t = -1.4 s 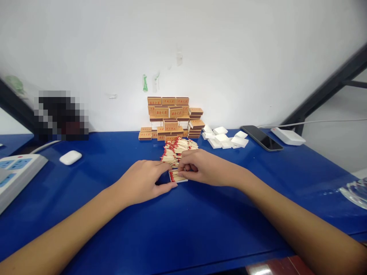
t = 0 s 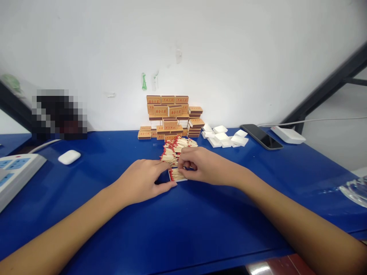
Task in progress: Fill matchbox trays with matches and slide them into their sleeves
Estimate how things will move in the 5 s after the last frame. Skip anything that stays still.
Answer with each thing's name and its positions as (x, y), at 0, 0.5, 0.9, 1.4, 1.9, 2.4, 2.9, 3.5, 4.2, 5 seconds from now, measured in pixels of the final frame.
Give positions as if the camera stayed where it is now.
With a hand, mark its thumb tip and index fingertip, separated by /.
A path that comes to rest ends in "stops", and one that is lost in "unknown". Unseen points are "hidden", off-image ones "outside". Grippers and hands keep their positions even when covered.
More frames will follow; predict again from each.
white matchbox tray: (178, 176) (178, 176) (178, 176) (177, 174) (176, 166) (180, 179) (181, 179) (181, 179) (183, 150) (183, 155)
orange matchbox sleeve: (197, 121) (197, 121) (197, 121) (197, 121) (197, 121) (195, 122) (184, 137) (168, 155) stops
left hand: (174, 182)/(169, 174) (174, 182)/(170, 173) (174, 182)/(168, 177) (173, 181)/(170, 172) (173, 173)/(170, 166) (177, 187)/(174, 176) (167, 160)/(162, 150) (164, 164)/(160, 157) (160, 164)/(157, 154) (160, 166)/(160, 154)
right hand: (184, 170)/(185, 173) (184, 157)/(186, 159) (184, 169)/(184, 173) (180, 171)/(183, 171) (186, 153)/(188, 151) (197, 124)/(201, 128) (190, 136)/(195, 141) (183, 174)/(182, 160) (191, 158)/(191, 149) (192, 164)/(189, 154)

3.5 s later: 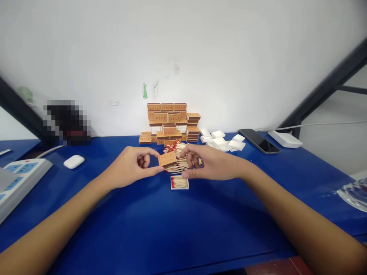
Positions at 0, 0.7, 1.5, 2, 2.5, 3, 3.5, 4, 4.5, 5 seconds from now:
white matchbox tray: (179, 183) (182, 155) (182, 160) (180, 157) hidden hidden hidden hidden hidden hidden
orange matchbox sleeve: (167, 160) (164, 159) (165, 161) (166, 159) (170, 163) (171, 160) (170, 162) (139, 131) (145, 131) (145, 132)
left hand: (163, 169)/(160, 161) (160, 168)/(157, 159) (160, 170)/(161, 159) (162, 169)/(160, 159) (167, 172)/(165, 162) (168, 170)/(167, 160) (169, 170)/(166, 164) (138, 136)/(134, 133) (146, 132)/(141, 132) (165, 161)/(163, 156)
right hand: (181, 178)/(181, 164) (190, 162)/(189, 154) (190, 168)/(188, 159) (185, 164)/(185, 156) (178, 169)/(173, 157) (180, 164)/(168, 146) (183, 163)/(166, 147) (186, 156)/(181, 149) (189, 152)/(190, 153) (201, 122)/(204, 124)

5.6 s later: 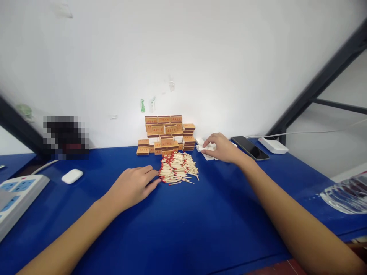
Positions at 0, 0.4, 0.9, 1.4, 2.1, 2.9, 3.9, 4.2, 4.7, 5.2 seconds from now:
white matchbox tray: (208, 148) (191, 163) (176, 189) (177, 191) stops
small bunch of red-tipped matches: hidden hidden hidden hidden (192, 169) (180, 185) (178, 192) stops
left hand: (159, 180)/(157, 177) (168, 185)/(164, 174) (173, 203)/(165, 188) (171, 199)/(170, 187) (173, 202)/(173, 190) (172, 199)/(171, 190) stops
right hand: (203, 152)/(204, 149) (191, 168)/(195, 170) (190, 162)/(193, 167) (198, 172)/(198, 172) (196, 170)/(201, 172) (184, 188)/(187, 189) (182, 189)/(182, 192) (184, 189)/(182, 191) (183, 187)/(184, 190) (180, 189)/(180, 194)

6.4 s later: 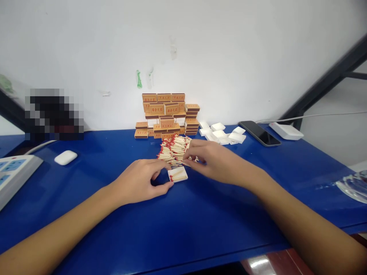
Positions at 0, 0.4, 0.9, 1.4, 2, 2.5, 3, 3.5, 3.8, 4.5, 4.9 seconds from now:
small bunch of red-tipped matches: (177, 176) (178, 175) (180, 184) (180, 183) (180, 183) (180, 183) (180, 183) (180, 183) (180, 183) hidden hidden
small bunch of red-tipped matches: hidden hidden hidden hidden (190, 166) (190, 166) (190, 166) (192, 169) (192, 169) (179, 180) (181, 179)
left hand: (170, 183)/(170, 173) (169, 178)/(173, 168) (171, 188)/(174, 179) (171, 188)/(173, 179) (171, 187)/(173, 178) (171, 187)/(173, 178) (171, 188)/(173, 178) (172, 187)/(173, 177) (172, 188)/(173, 178) (171, 187)/(162, 184) (172, 187)/(170, 180)
right hand: (189, 161)/(187, 165) (193, 165)/(194, 165) (191, 167)/(195, 168) (191, 162)/(194, 167) (194, 161)/(197, 166) (195, 161)/(195, 165) (189, 162)/(190, 166) (193, 169)/(198, 172) (198, 171)/(200, 174) (183, 175)/(181, 175) (185, 178)/(184, 176)

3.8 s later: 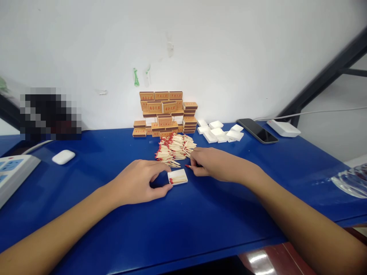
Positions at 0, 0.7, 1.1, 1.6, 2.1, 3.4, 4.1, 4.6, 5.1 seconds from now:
small bunch of red-tipped matches: (190, 167) (177, 178) (178, 177) (178, 178) (178, 180) hidden hidden hidden hidden
small bunch of red-tipped matches: hidden hidden hidden hidden hidden (184, 159) (178, 173) stops
left hand: (170, 185)/(171, 175) (169, 185)/(160, 182) (169, 185)/(168, 178) (169, 185)/(169, 177) (169, 186)/(171, 176) (170, 186)/(171, 176) (169, 183)/(169, 172) stops
right hand: (196, 169)/(198, 171) (181, 173)/(178, 172) (182, 175)/(181, 174) (178, 174)/(181, 176) (186, 155)/(187, 158) (185, 157)/(192, 159) (183, 172)/(184, 175) (181, 172)/(181, 175) (187, 168)/(191, 172)

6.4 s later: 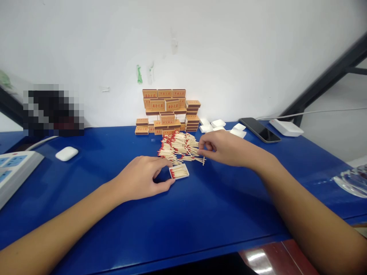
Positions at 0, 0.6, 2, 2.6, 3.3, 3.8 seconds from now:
small bunch of red-tipped matches: (198, 159) (198, 159) (191, 157) (200, 158) (187, 159) (187, 161)
right hand: (202, 152)/(206, 153) (202, 159)/(208, 162) (194, 154)/(196, 159) (209, 159)/(211, 162) (189, 159)/(195, 161) (190, 161)/(197, 164)

